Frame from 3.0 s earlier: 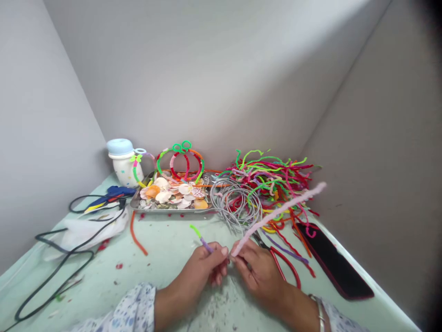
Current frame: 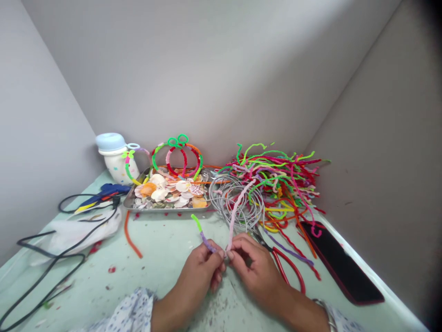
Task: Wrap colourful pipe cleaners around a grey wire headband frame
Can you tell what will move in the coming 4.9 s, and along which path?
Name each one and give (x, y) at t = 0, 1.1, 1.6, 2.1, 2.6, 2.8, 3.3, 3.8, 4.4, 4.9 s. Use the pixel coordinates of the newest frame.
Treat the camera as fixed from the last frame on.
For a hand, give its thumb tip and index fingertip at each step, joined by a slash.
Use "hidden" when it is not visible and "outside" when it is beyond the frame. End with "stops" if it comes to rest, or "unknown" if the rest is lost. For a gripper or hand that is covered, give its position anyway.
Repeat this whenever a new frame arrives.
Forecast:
pale pink pipe cleaner: (235, 207) (231, 206) (229, 204) (267, 217) (237, 225) (234, 238) (224, 215) stops
grey wire headband with green and purple wrapping: (213, 249) (215, 252) (243, 257) (263, 270) (284, 303) (286, 304) (255, 245) (257, 244) (261, 244) (263, 246)
left hand: (229, 249)/(222, 259) (228, 252)/(221, 261) (226, 254)/(218, 262) (232, 267)/(226, 271) (241, 290)/(244, 294) (241, 289)/(247, 292) (229, 254)/(224, 263) (231, 255)/(226, 266) (229, 256)/(227, 266) (228, 255)/(230, 270)
right hand: (231, 251)/(228, 257) (236, 250)/(229, 244) (258, 226)/(252, 223) (243, 250)/(235, 250) (236, 260)/(236, 270) (233, 253)/(236, 263) (233, 257)/(227, 247) (228, 255)/(231, 258) (227, 250)/(231, 259) (226, 248)/(231, 258)

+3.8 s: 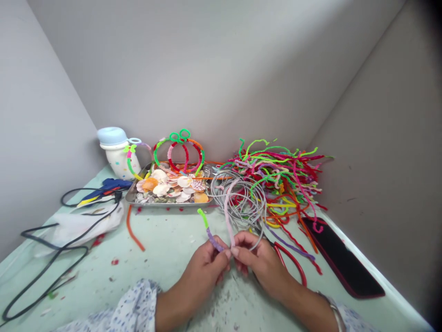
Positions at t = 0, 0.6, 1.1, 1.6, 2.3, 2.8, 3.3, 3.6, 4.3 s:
pale pink pipe cleaner: (227, 208) (227, 209) (227, 209) (225, 209) (225, 210) (225, 211) (226, 216) (229, 218) (235, 216)
grey wire headband with green and purple wrapping: (260, 238) (264, 238) (266, 240) (264, 238) (263, 237) (264, 239) (250, 254) (250, 257) (260, 248)
left hand: (234, 249)/(228, 260) (231, 249)/(230, 259) (230, 249)/(232, 263) (230, 248)/(228, 261) (231, 253)/(229, 260) (228, 254)/(227, 261) (223, 263)/(218, 265) (224, 273)/(216, 272) (231, 263)/(222, 257)
right hand: (231, 248)/(233, 252) (229, 244)/(233, 253) (229, 242)/(233, 252) (230, 241)/(231, 251) (230, 248)/(232, 255) (229, 247)/(231, 257) (230, 263)/(224, 251) (228, 270)/(218, 260) (234, 263)/(227, 258)

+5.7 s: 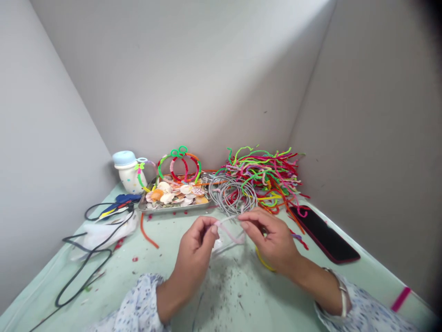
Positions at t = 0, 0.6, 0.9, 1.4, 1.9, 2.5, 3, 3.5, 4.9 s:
pale pink pipe cleaner: (233, 238) (247, 285) (243, 285) (245, 286) (257, 284) (330, 246) (307, 202) (245, 197) (235, 209)
grey wire headband with green and purple wrapping: (233, 217) (234, 228) (233, 235) (233, 236) (234, 238) (234, 242) (231, 240) (232, 245) (223, 246)
left hand: (217, 226)/(220, 228) (228, 233)/(225, 244) (231, 235)/(227, 244) (231, 236)/(229, 245) (233, 239)/(232, 248) (231, 241)/(235, 249) (229, 239)/(231, 246) (229, 239)/(231, 247) (228, 244)/(231, 251)
right hand: (242, 224)/(236, 222) (240, 238)/(235, 239) (243, 241)/(233, 242) (244, 244)/(232, 243) (245, 243)/(234, 244) (241, 240)/(238, 245) (236, 237)/(234, 238) (233, 234)/(234, 239) (234, 235)/(235, 246)

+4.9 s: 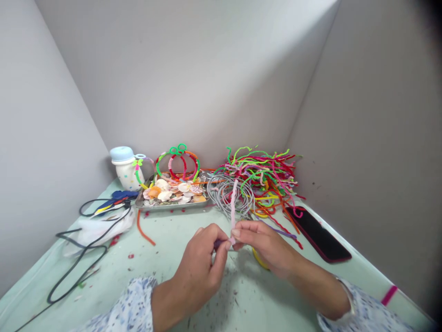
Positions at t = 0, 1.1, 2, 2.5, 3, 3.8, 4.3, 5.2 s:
pale pink pipe cleaner: (233, 208) (226, 211) (224, 209) (222, 199) (221, 210) (222, 214) (222, 212) (222, 216)
grey wire headband with green and purple wrapping: (221, 244) (221, 245) (241, 236) (230, 232) (230, 234) (230, 236) (230, 237) (232, 240)
right hand: (232, 233)/(233, 245) (230, 234)/(234, 247) (235, 239)/(231, 238) (234, 237)/(230, 235) (233, 236)/(230, 236) (234, 237)/(233, 241) (234, 239)/(234, 243) (236, 242)/(238, 251)

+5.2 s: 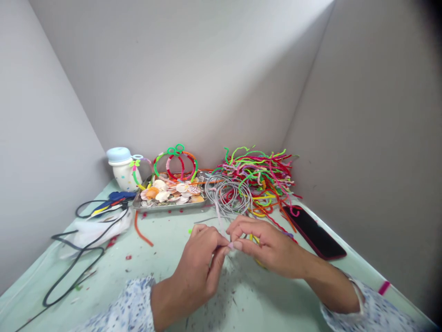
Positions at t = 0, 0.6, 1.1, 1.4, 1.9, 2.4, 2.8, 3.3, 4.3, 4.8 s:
pale pink pipe cleaner: (220, 217) (221, 221) (224, 236) (225, 242) (234, 249) (256, 277) (247, 265) (247, 264) (254, 285) (267, 289)
grey wire headband with green and purple wrapping: (229, 240) (237, 232) (231, 229) (228, 217) (230, 212) (231, 214) (232, 222) (230, 229) (231, 236) (229, 237)
left hand: (224, 249)/(229, 255) (223, 237)/(225, 242) (218, 228)/(217, 240) (213, 222)/(212, 235) (208, 217)/(207, 231) (210, 219)/(209, 233) (215, 229)/(216, 238) (223, 234)/(224, 242) (226, 238)/(225, 246) (225, 238)/(225, 247)
right hand: (233, 242)/(236, 250) (235, 235)/(233, 238) (235, 238)/(231, 236) (226, 253)/(223, 247) (235, 246)/(236, 259) (239, 243)/(239, 255) (237, 231)/(233, 236) (237, 235)/(230, 235) (240, 249)/(228, 246) (241, 249)/(229, 244)

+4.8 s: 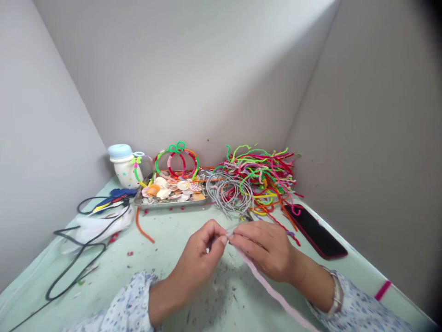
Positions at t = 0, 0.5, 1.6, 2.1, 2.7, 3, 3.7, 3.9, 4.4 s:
pale pink pipe cleaner: (268, 287) (323, 253) (250, 203) (248, 211) (242, 211) (241, 213) (238, 208) (231, 205) (233, 206)
grey wire headband with green and purple wrapping: (230, 234) (230, 230) (225, 225) (225, 224) (227, 224) (226, 222) (227, 218) (225, 218) (222, 221)
left hand: (227, 236)/(226, 244) (229, 238)/(229, 247) (223, 242)/(225, 249) (221, 248)/(221, 254) (223, 250)/(221, 254) (222, 249)/(219, 254) (224, 246)/(224, 248) (225, 246)/(229, 246) (217, 240)/(226, 237)
right hand: (242, 247)/(230, 241) (239, 240)/(232, 240) (230, 235)/(230, 240) (228, 241)/(227, 247) (228, 240)/(230, 250) (227, 239)/(230, 250) (229, 229)/(232, 243) (228, 229)/(227, 240) (234, 230)/(228, 232)

